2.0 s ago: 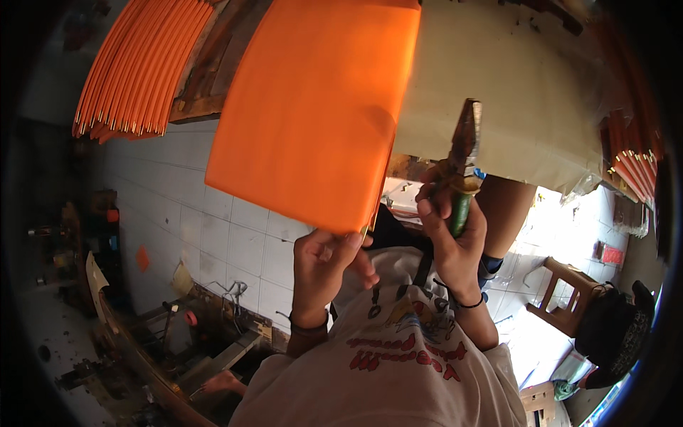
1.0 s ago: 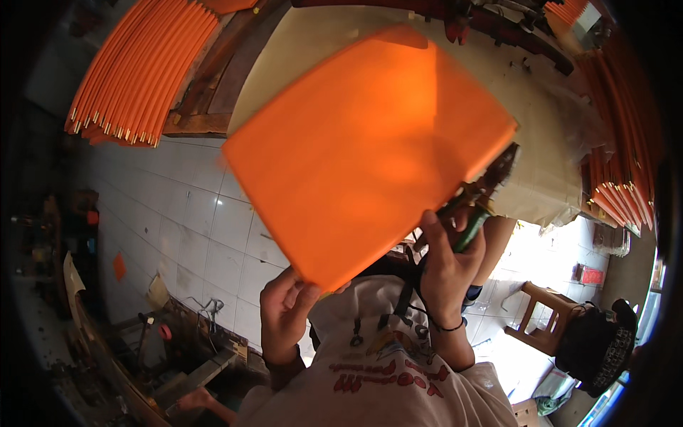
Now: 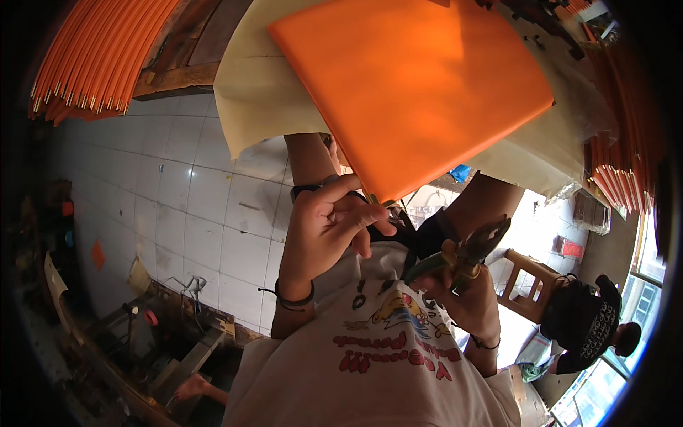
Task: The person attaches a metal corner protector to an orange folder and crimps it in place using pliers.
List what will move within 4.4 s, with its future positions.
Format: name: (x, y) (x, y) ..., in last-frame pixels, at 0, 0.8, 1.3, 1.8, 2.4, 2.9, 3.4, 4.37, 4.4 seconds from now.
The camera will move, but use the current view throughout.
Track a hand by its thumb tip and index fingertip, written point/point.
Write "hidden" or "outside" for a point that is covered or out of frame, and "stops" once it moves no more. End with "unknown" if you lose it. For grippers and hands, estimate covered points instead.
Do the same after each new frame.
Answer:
green-handled pliers: (464, 258) (453, 271) (439, 257) (408, 260) (410, 252) (414, 253) (413, 254) (507, 156) (506, 156)
gold metal corner protector: (382, 203) (386, 201) (379, 203) (379, 207) (377, 206) (376, 205) (377, 204) (363, 211) (362, 211)
left hand: (378, 205)/(377, 175) (386, 203)/(387, 179) (376, 206)/(375, 168) (391, 260)/(380, 171) (395, 232)/(385, 181) (396, 242)/(386, 184) (398, 237)/(385, 180) (363, 192)/(365, 180) (361, 193)/(363, 177)
right hand: (424, 283)/(446, 285) (432, 285)/(427, 270) (428, 300)/(428, 294) (393, 300)/(410, 298) (384, 281)/(389, 272) (394, 275)/(413, 267) (387, 278)/(398, 268) (482, 192)/(484, 176) (480, 190)/(482, 182)

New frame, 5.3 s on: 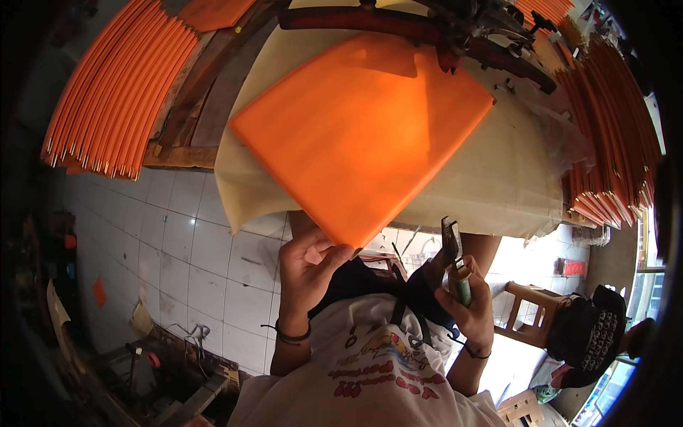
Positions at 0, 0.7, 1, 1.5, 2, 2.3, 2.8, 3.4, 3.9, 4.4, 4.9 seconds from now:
orange folder: (363, 130) (361, 129) (362, 130) (361, 130) (362, 127) (362, 128) (364, 146) (364, 155) (363, 160) (345, 143) (307, 129)
green-handled pliers: (456, 262) (467, 268) (465, 268) (462, 264) (467, 263) (474, 264) (475, 258) (486, 240) (455, 238) (421, 221) (372, 206)
gold metal corner protector: (356, 252) (361, 246) (361, 246) (359, 249) (359, 244) (359, 244) hidden hidden hidden hidden (310, 264)
left hand: (348, 246)/(347, 226) (351, 245)/(351, 228) (353, 246)/(353, 226) (353, 249)/(352, 231) (351, 245)/(350, 226) (351, 244)/(350, 225) (354, 283)/(353, 268) (342, 306)/(337, 289) (343, 314)/(336, 300) (334, 283)/(334, 275) (298, 255)/(302, 244)
right hand: (439, 295)/(448, 290) (450, 299)/(457, 290) (447, 298)/(451, 283) (445, 296)/(451, 280) (449, 296)/(455, 280) (455, 298)/(461, 281) (455, 291)/(460, 277) (466, 268)/(469, 254) (440, 264)/(442, 250) (414, 248)/(419, 236) (377, 243)/(380, 230)

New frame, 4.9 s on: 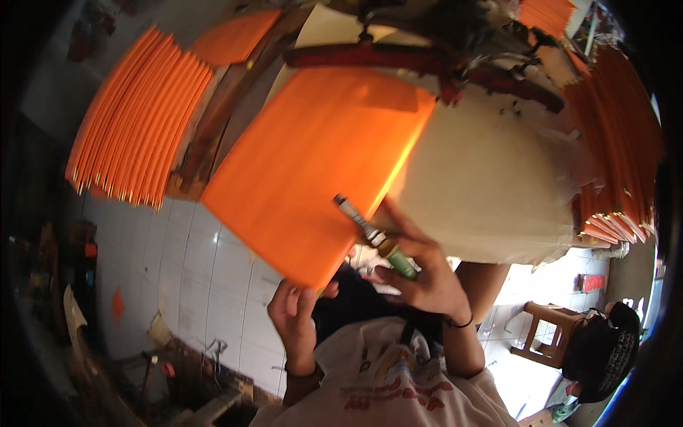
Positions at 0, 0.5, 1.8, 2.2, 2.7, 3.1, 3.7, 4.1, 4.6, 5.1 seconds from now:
orange folder: (318, 165) (309, 181) (308, 190) (307, 192) (302, 191) (304, 189) (308, 192) stops
green-handled pliers: (379, 240) (437, 286) (397, 310) (398, 306) stops
gold metal corner protector: (319, 291) (341, 275) (345, 276) stops
left hand: (308, 284)/(313, 273) (327, 276)/(329, 255) (328, 272)/(336, 263) (326, 270)/(336, 263) (330, 274)/(338, 259) (327, 271)/(339, 265) (332, 273)/(336, 257) (331, 273)/(338, 268) (333, 272)/(338, 261) (334, 273)/(337, 256)
right hand: (383, 275)/(386, 263) (422, 317)/(434, 306) (403, 342)/(404, 327) (406, 331)/(399, 317) (409, 330)/(400, 313) (409, 327)/(400, 310) (403, 323)/(419, 318) (402, 316)/(417, 311) (406, 318)/(405, 301) (405, 319)/(404, 304)

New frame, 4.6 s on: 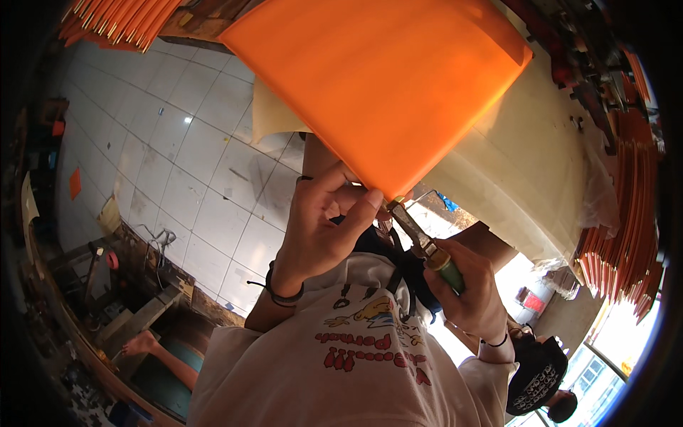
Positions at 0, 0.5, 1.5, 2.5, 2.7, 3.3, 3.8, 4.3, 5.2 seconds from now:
gold metal corner protector: (393, 201) (392, 200) (381, 202) (375, 205) stops
left hand: (376, 192)/(383, 179) (376, 194)/(383, 173) (393, 216)/(384, 175) stops
right hand: (431, 272)/(434, 252) (430, 273)/(432, 254) (426, 269)/(426, 252) (441, 284)/(428, 243) (450, 284)/(433, 251) (442, 279)/(438, 254) (437, 276)/(429, 254) (445, 270)/(440, 253) (458, 282)/(429, 223)

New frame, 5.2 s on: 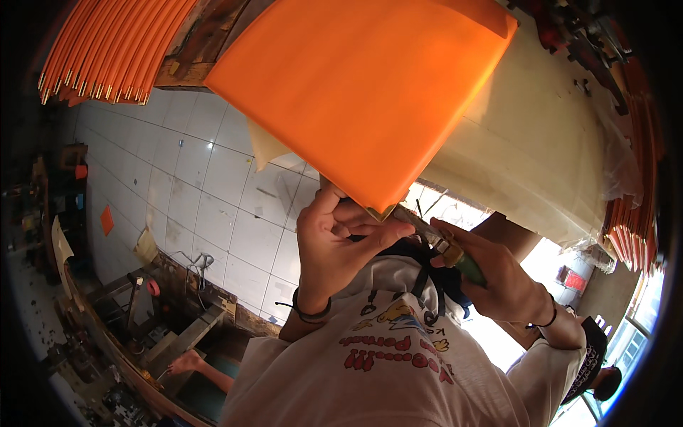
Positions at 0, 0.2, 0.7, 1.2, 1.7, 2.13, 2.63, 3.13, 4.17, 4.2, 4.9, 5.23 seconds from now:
orange folder: (363, 91) (363, 91) (362, 93) (359, 95) (365, 87) (370, 75) (369, 75) (362, 77) (363, 87) stops
green-handled pliers: (442, 246) (441, 250) (445, 250) (447, 249) (446, 240) (448, 258) (437, 253) stops
left hand: (398, 223)/(378, 177) (399, 235)/(379, 177) (402, 225)/(383, 187) (401, 223)/(383, 185) (401, 216)/(383, 177) (379, 213)/(379, 178) (380, 210)/(381, 184) (379, 214)/(376, 183) (385, 223)/(380, 194) (386, 222)/(381, 194) (378, 219)/(376, 181) (381, 217)/(377, 182)
right hand: (476, 278)/(440, 222) (475, 280)/(438, 223) (470, 282)/(439, 242) (465, 275)/(445, 244) (476, 273)/(452, 249) (469, 299)/(447, 241) (463, 293)/(436, 275) (460, 294)/(430, 272) (453, 278)/(440, 250) (451, 281)/(439, 250) (468, 279)/(457, 255) (458, 301)/(448, 276)

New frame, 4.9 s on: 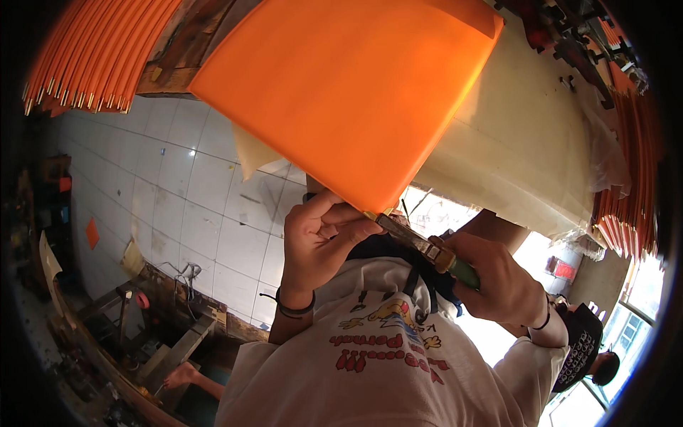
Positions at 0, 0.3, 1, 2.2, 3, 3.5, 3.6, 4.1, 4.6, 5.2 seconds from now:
orange folder: (352, 91) (349, 92) (351, 89) (350, 80) (363, 81) (355, 84) (353, 88) (350, 96) (353, 93) (363, 74)
green-handled pliers: (433, 252) (433, 255) (442, 247) (441, 244) (431, 237) (436, 247) (436, 246) (441, 249) (437, 243) (431, 256)
gold metal corner protector: (375, 216) (376, 215) (379, 215) (376, 211) (369, 208) (370, 216) (371, 218) (373, 219) (373, 213) (361, 212)
left hand: (369, 223)/(366, 185) (373, 221)/(367, 186) (382, 224)/(374, 194) (384, 220)/(377, 189) (378, 212)/(367, 178) (376, 223)/(362, 184) (377, 224)/(364, 184) (384, 225)/(370, 191) (382, 222)/(366, 182) (341, 206)/(354, 186)
right hand: (461, 277)/(450, 254) (453, 299)/(442, 275) (452, 286)/(445, 266) (460, 276)/(448, 251) (467, 283)/(439, 260) (469, 283)/(439, 267) (469, 281)/(440, 266) (463, 271)/(450, 240) (462, 275)/(449, 253) (453, 291)/(439, 264)

